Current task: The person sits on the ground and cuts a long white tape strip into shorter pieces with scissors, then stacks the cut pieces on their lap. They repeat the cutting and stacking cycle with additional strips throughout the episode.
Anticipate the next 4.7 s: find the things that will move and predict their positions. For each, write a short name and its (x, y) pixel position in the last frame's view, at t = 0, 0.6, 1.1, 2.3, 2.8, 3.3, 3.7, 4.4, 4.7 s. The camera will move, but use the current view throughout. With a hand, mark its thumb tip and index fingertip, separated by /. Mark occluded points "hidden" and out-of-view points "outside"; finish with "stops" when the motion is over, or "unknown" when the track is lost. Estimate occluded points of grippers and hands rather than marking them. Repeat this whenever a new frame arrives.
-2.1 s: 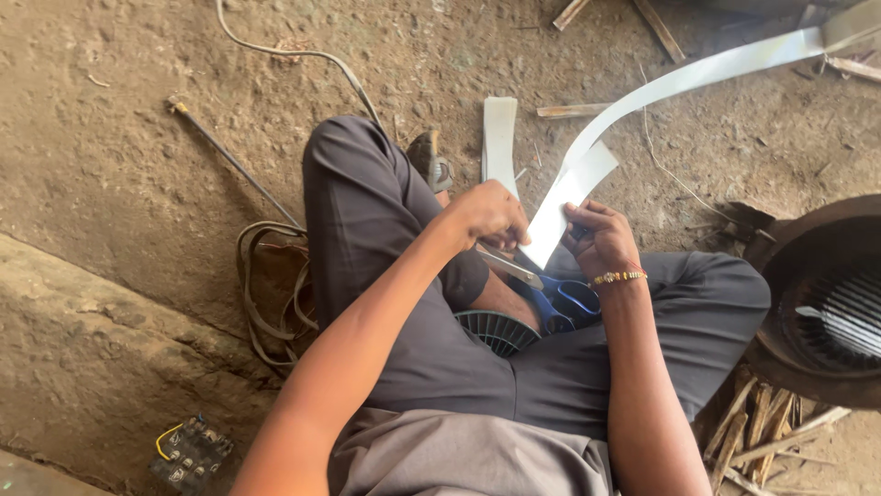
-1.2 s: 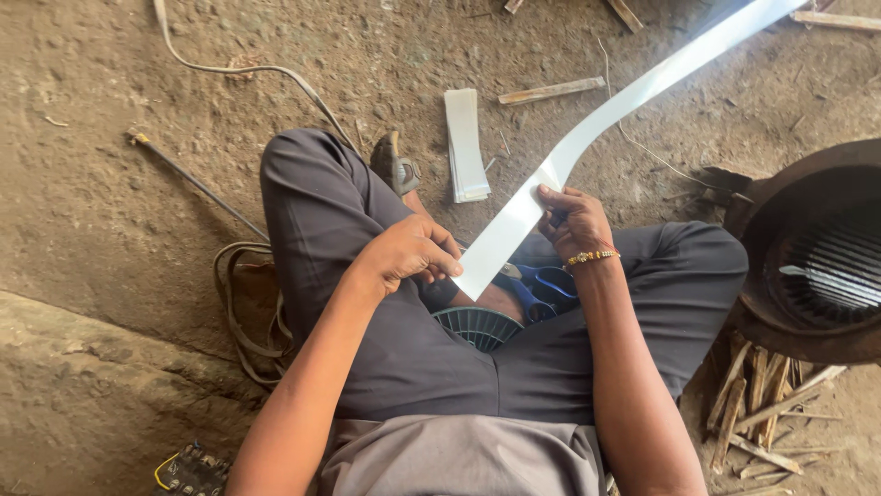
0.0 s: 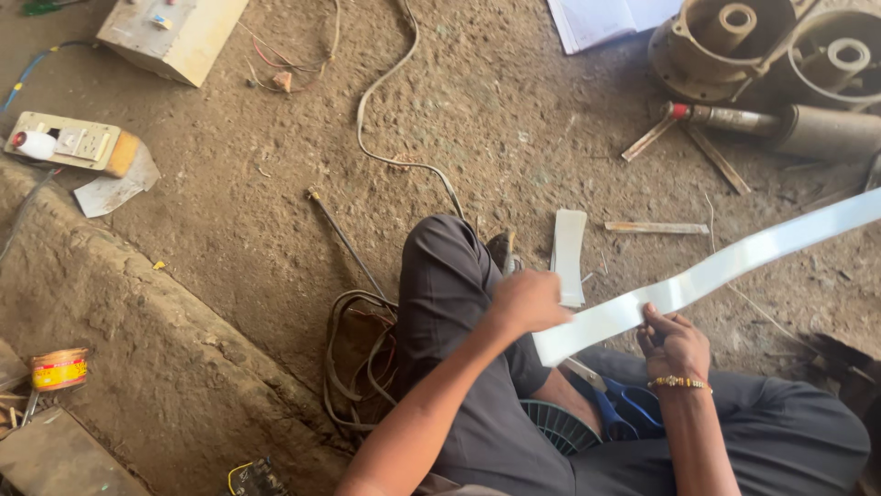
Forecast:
long white tape strip: (716, 270) (715, 276) (720, 270) (712, 271) (698, 251) (659, 244) (640, 245) (640, 280) (638, 279)
blue-handled scissors: (606, 393) (606, 393) (606, 393) (604, 385) (672, 364) (638, 391) (566, 397) (563, 386) (560, 385)
short white tape piece: (599, 325) (577, 334) hidden hidden hidden hidden hidden hidden hidden
left hand: (566, 317)/(553, 303) (644, 320)/(640, 338) (644, 310)/(639, 333) (611, 320)/(609, 326) (621, 277)/(608, 296) (528, 273)/(524, 287) (519, 284)/(511, 304) (541, 325)/(537, 346) (541, 326)/(538, 347)
right hand: (650, 306)/(654, 312) (642, 314)/(645, 311) (648, 316)/(647, 314) (634, 424)/(655, 399) (674, 381)/(661, 374) (633, 420)/(629, 407) (586, 435)/(572, 416) (588, 425)/(579, 431) (589, 425)/(579, 431)

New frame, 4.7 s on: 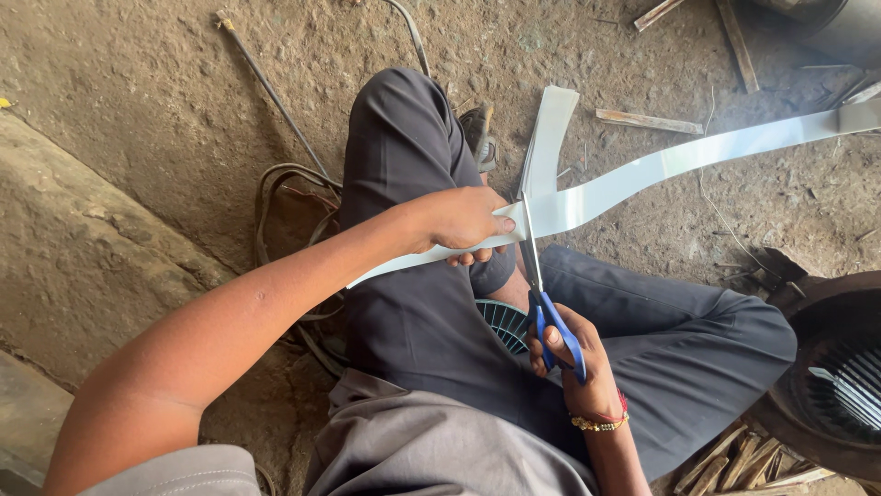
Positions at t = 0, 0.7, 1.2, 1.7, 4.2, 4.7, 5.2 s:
long white tape strip: (630, 178) (631, 179) (629, 179) (627, 180) hidden hidden (632, 158)
left hand: (512, 223)/(505, 244) (513, 223)/(509, 244) (514, 222)/(502, 246) (510, 224)/(495, 246) (413, 125)/(424, 126) (46, 442)/(63, 459) outside/(0, 491)

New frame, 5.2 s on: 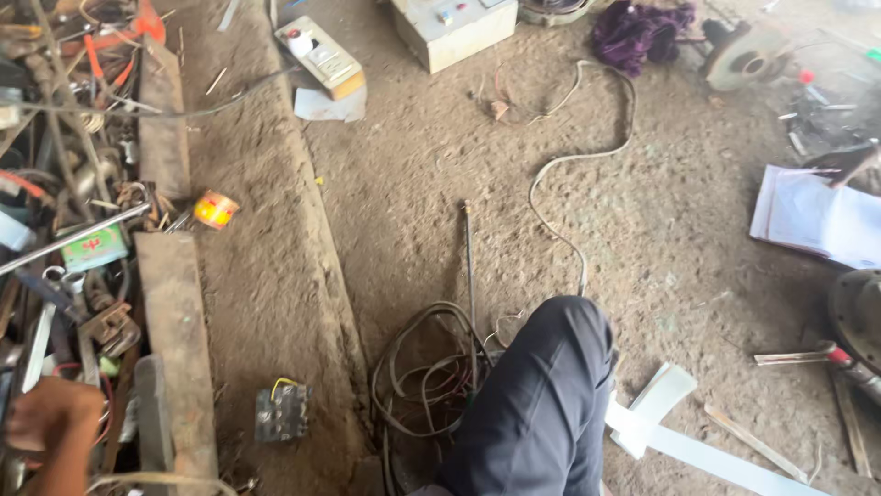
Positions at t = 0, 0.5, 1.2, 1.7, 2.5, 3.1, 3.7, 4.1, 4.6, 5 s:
long white tape strip: (716, 462) (716, 462) (716, 462) (716, 462) (731, 467) (720, 454) (724, 467) (737, 472) (744, 476) (732, 469)
short white tape piece: hidden outside outside outside outside outside outside (683, 485) (666, 474) (660, 467)
narrow white folded strip: hidden (377, 241) (621, 30) hidden hidden hidden hidden hidden hidden hidden
left hand: (104, 383)/(88, 405) (322, 235)/(304, 251) (591, 11)/(565, 18) (676, 384)/(670, 376) (598, 395)/(604, 392) (622, 399)/(635, 383) (625, 431)/(634, 422) (622, 440)/(628, 436) (613, 453)/(616, 446) (614, 456)/(620, 446)

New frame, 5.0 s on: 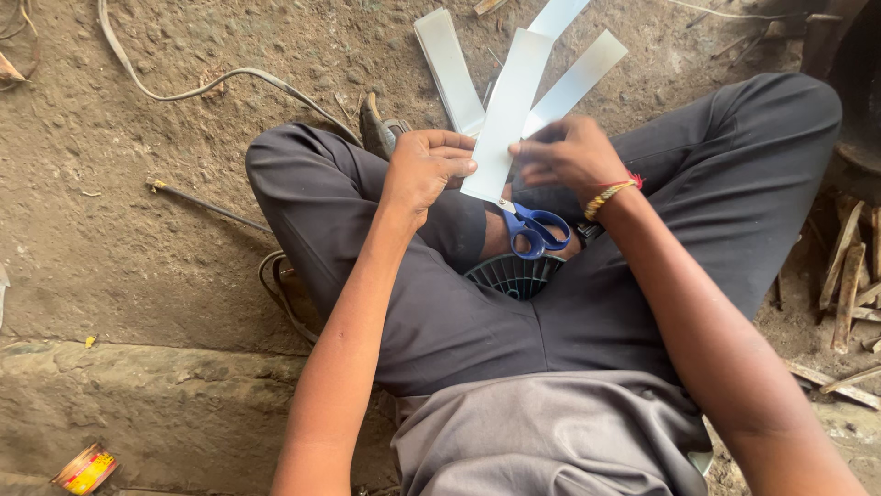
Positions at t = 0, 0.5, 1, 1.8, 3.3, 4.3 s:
long white tape strip: (555, 17) (508, 70) (500, 84) (530, 65) (537, 82) (608, 21)
short white tape piece: (507, 116) (518, 109) (514, 116) (513, 123) (510, 159) (503, 178)
left hand: (474, 163)/(474, 146) (483, 179)/(479, 174) (481, 181)/(481, 175) (481, 191)/(480, 184) (468, 221)/(470, 216) (554, 129)/(557, 148)
right hand: (513, 149)/(520, 150) (511, 173)/(519, 178) (511, 173)/(519, 173) (518, 154)/(527, 160) (550, 103)/(546, 108) (561, 126)/(563, 136)

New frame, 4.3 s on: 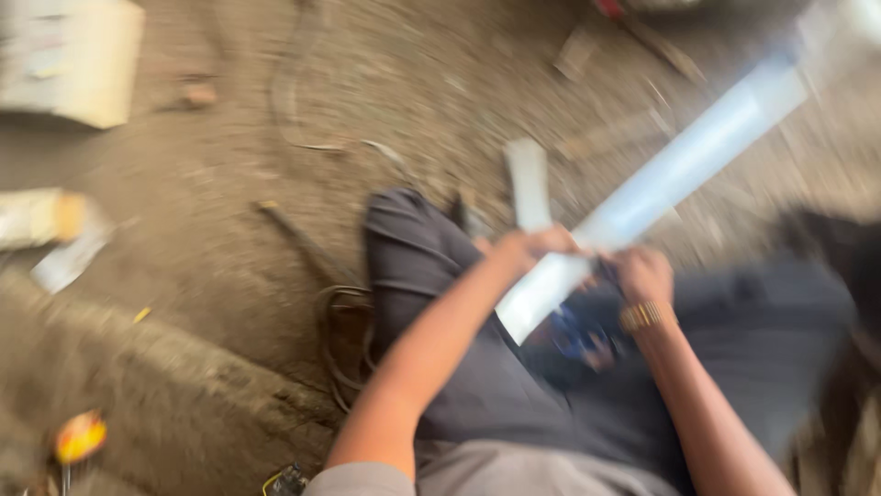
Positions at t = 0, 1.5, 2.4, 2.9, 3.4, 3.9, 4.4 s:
long white tape strip: (661, 186) (586, 188) (592, 208) (590, 214) (586, 216) (583, 216) (579, 215)
blue-handled scissors: (567, 331) (592, 315) (574, 316) stops
short white tape piece: (548, 282) (454, 286) (474, 308) stops
left hand: (602, 254)/(601, 271) (510, 244)/(511, 264) (535, 266)/(533, 280) (540, 266)/(541, 281) (540, 265)/(542, 279) (540, 265)/(544, 279) (540, 267)/(542, 287)
right hand: (608, 254)/(608, 263) (608, 349)/(598, 347) (595, 350)/(583, 352) (599, 350)/(584, 350) (598, 350)/(586, 349) (598, 349)/(588, 348) (594, 350)/(593, 352)

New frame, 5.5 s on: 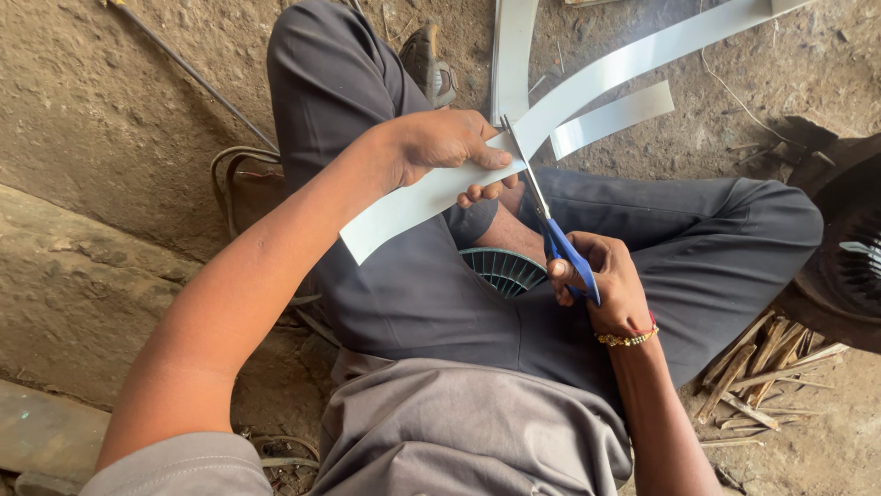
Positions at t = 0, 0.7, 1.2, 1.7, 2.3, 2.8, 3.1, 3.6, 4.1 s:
long white tape strip: (592, 83) (744, 48) (744, 48) (744, 48) (646, 58) (686, 84) (594, 128) (761, 102) (676, 124)
blue-handled scissors: (549, 223) (537, 239) (535, 225) (545, 230) stops
short white tape piece: (427, 197) (602, 142) (677, 101) (667, 134) stops
short white tape piece: hidden (561, 147) (651, 101) (623, 134) (624, 183) (632, 188) (623, 191) (625, 203) (596, 194)
left hand: (511, 159)/(509, 181) (651, 63)/(648, 78) (655, 102)/(650, 102) (662, 95)/(663, 90) (455, 131)/(440, 95) (466, 136)/(455, 135) (349, 218)/(342, 221) (507, 194)/(510, 185) (501, 201)/(512, 207)
right hand: (549, 265)/(556, 267) (534, 265)/(553, 245) (530, 258)/(543, 258) (587, 215)/(623, 197) (633, 178)/(632, 174) (639, 179)/(640, 177) (632, 181)/(627, 179) (630, 202)/(637, 188) (606, 199)/(628, 186)

